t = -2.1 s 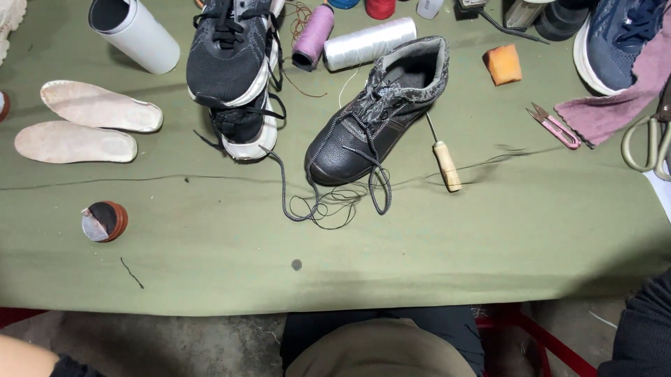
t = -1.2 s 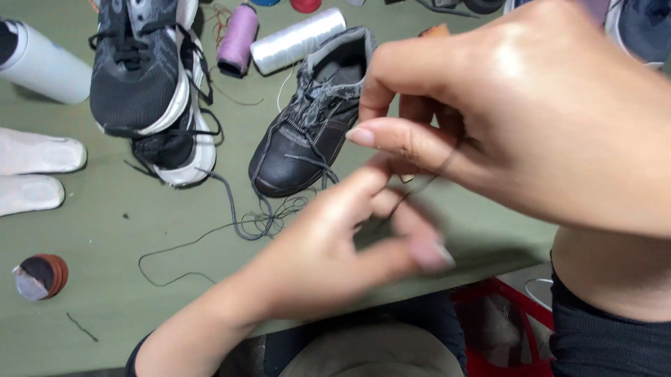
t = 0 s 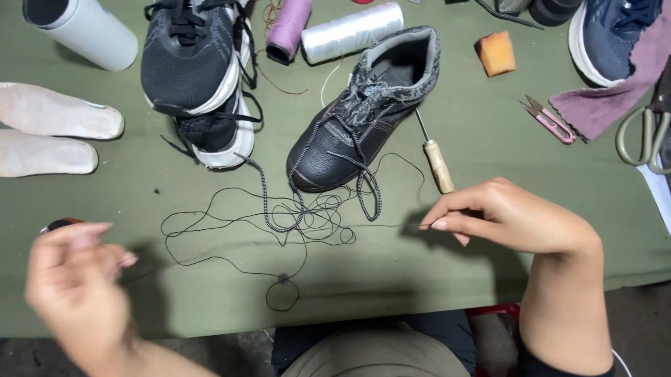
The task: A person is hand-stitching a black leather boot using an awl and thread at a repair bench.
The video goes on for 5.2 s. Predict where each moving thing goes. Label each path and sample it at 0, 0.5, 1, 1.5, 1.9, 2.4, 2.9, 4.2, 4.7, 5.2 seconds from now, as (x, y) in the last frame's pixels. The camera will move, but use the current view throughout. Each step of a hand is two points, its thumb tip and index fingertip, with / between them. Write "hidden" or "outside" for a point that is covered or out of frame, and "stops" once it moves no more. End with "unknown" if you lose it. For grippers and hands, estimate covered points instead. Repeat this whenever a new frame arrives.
purple thread spool: (288, 28) (288, 28) (288, 28) (288, 28) (288, 28) (288, 28) (277, 33) (369, 209) (357, 212) (342, 212)
long black thread: (283, 225) (304, 218) (284, 225) (304, 220) (290, 217) (273, 222) (253, 224) (265, 215) (258, 220) (221, 222)
left hand: (78, 231)/(97, 235) (315, 240)/(305, 209) (339, 277)/(348, 275) (311, 243)/(306, 199) (293, 248)/(299, 234) (278, 216)/(289, 218) (224, 209)/(234, 216) (308, 230)/(314, 235) (320, 248)/(321, 251) (334, 241)/(328, 246)
right hand: (440, 224)/(426, 233) (339, 227)/(339, 202) (359, 259)/(351, 255) (390, 246)/(381, 246) (425, 227)/(415, 231) (297, 123)/(308, 136) (270, 20)/outside (388, 199)/(339, 198) (353, 231)/(358, 187) (340, 232)/(342, 201)

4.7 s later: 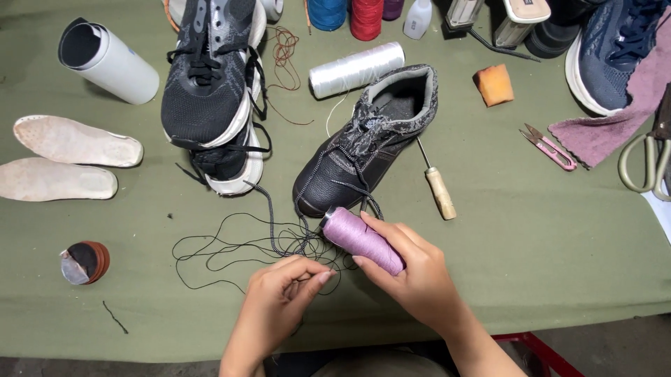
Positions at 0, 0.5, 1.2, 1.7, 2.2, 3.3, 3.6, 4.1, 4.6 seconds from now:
purple thread spool: (363, 242) (347, 242) (364, 296) (400, 260) (399, 275) (381, 298) (385, 275) (400, 277) (406, 307)
long black thread: (267, 249) (233, 253) (233, 257) (262, 253) (259, 252) (248, 249) (271, 248) (270, 250) (274, 245)
left hand: (327, 277)/(327, 280) (340, 273)/(334, 277) (351, 260)/(348, 260) (335, 275)/(348, 274) (348, 276)/(352, 276) (360, 265)/(367, 271) (358, 312)/(356, 309) (365, 292)/(367, 298) (362, 288)/(366, 293)
right hand: (359, 261)/(363, 218) (346, 262)/(348, 232) (357, 315)/(359, 280) (389, 276)/(404, 241) (385, 289)/(409, 259) (381, 325)/(396, 289) (390, 298)/(381, 266) (397, 298)/(399, 267) (401, 326)/(396, 301)

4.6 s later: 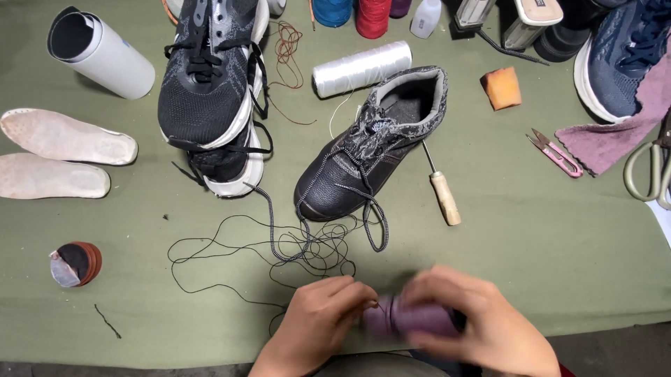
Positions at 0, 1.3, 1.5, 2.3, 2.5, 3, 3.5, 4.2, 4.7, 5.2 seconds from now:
purple thread spool: (411, 318) (439, 340) (435, 337) (432, 303) (439, 339) (434, 305) (421, 345) (424, 336) (421, 316) (442, 262)
long black thread: (275, 251) (277, 259) (279, 260) (296, 256) (294, 255) (296, 254) (299, 251) (319, 245) (333, 242) (329, 248)
left hand: (365, 297)/(369, 303) (364, 346)/(380, 342) (394, 333)/(389, 338) (398, 332)/(388, 339) (380, 346)/(395, 344) (407, 348)/(396, 344) (390, 318)/(379, 320) (384, 306)/(382, 314) (384, 272)/(377, 286) (395, 294)/(394, 303)
right hand: (406, 338)/(401, 313) (463, 356)/(447, 317) (420, 348)/(420, 331) (423, 315)/(427, 296) (464, 339)/(441, 324) (425, 307)/(430, 290) (414, 352)/(411, 341) (412, 332)/(420, 329) (455, 310)/(424, 293) (469, 258)/(464, 249)

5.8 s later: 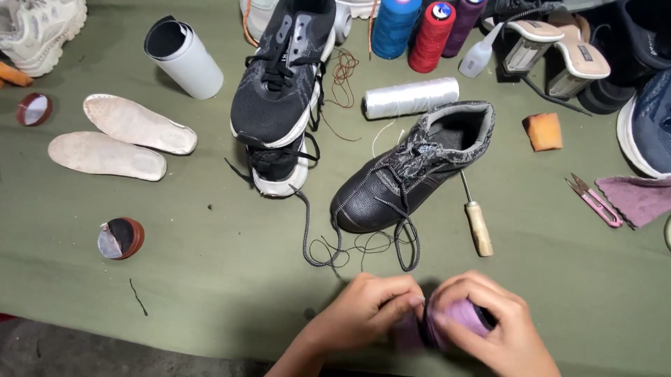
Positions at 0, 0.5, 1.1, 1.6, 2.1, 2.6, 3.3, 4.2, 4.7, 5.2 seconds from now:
purple thread spool: (440, 325) (460, 332) (455, 266) (449, 263) (447, 244) (446, 263) (449, 291) (515, 244) (545, 225) (532, 207)
long black thread: (356, 248) (373, 244) (377, 242) (378, 244) (412, 264) (427, 264) (425, 285) (472, 248) (474, 236) (445, 223)
left hand: (419, 298)/(418, 317) (415, 292)/(411, 314) (415, 295)/(415, 313) (412, 291)/(410, 310) (410, 290)/(407, 310) (408, 290)/(403, 311) (405, 286)/(402, 308) (438, 260)/(447, 274) (414, 254)/(426, 263) (370, 250)/(382, 260)
right hand: (436, 316)/(439, 318) (471, 308)/(453, 316) (487, 245)/(465, 246) (488, 250)/(472, 250) (455, 267)/(469, 249) (459, 274)/(472, 257) (441, 295)/(450, 282) (558, 243)/(573, 248) (554, 230)/(575, 218) (546, 211)/(552, 218)

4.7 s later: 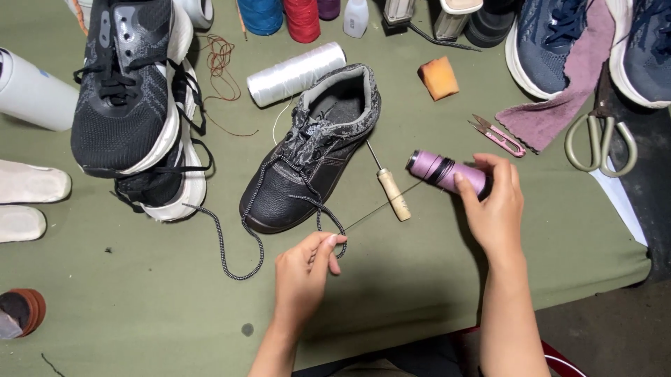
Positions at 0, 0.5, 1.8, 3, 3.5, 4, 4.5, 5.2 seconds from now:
purple thread spool: (449, 175) (439, 158) (438, 165) (467, 138) (476, 132) (431, 158) (431, 158) (473, 130)
long black thread: (388, 203) (360, 197) (386, 185) (366, 189) (359, 182) (357, 186) (357, 186) (355, 181)
left hand: (331, 240)/(347, 245) (285, 249)/(303, 254) (368, 212)/(361, 199) (277, 241)/(288, 245) (248, 240)/(242, 238) (254, 242)/(240, 242) (255, 242)/(245, 240) (227, 244)/(209, 232)
right hand: (461, 177)/(477, 160) (454, 159)/(463, 163) (472, 141)/(465, 142) (487, 150)/(492, 141) (474, 155)/(498, 131) outside (431, 337)/(428, 324) (464, 143)/(497, 116)

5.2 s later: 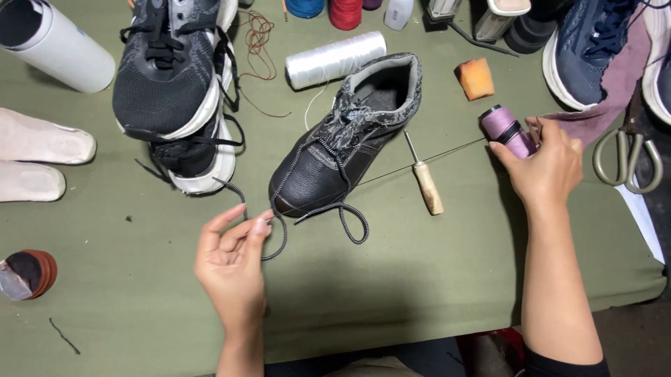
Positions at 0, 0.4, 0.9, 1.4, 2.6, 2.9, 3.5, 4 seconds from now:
purple thread spool: (510, 134) (505, 153) (510, 144) (533, 133) stops
long black thread: (388, 174) (371, 185) (372, 183) (376, 198) (456, 146) (455, 145) (453, 144) (348, 202)
pink thread snips: (535, 134) (532, 141) (529, 151) hidden (487, 157) (486, 154) (485, 143) (480, 136)
left hand: (260, 224)/(242, 210) (178, 231)/(159, 221) (145, 241)/(136, 216) (450, 168)/(443, 166) (444, 153)/(437, 156) (446, 150)/(439, 154) (444, 151)/(438, 155) (446, 156)/(439, 155)
right hand: (495, 147)/(531, 123) (520, 152)/(536, 141) (499, 156)/(525, 146) (547, 152)/(525, 151) (486, 139)/(479, 164) (483, 138)/(479, 161) (484, 126)/(479, 151) (481, 121)/(474, 149)

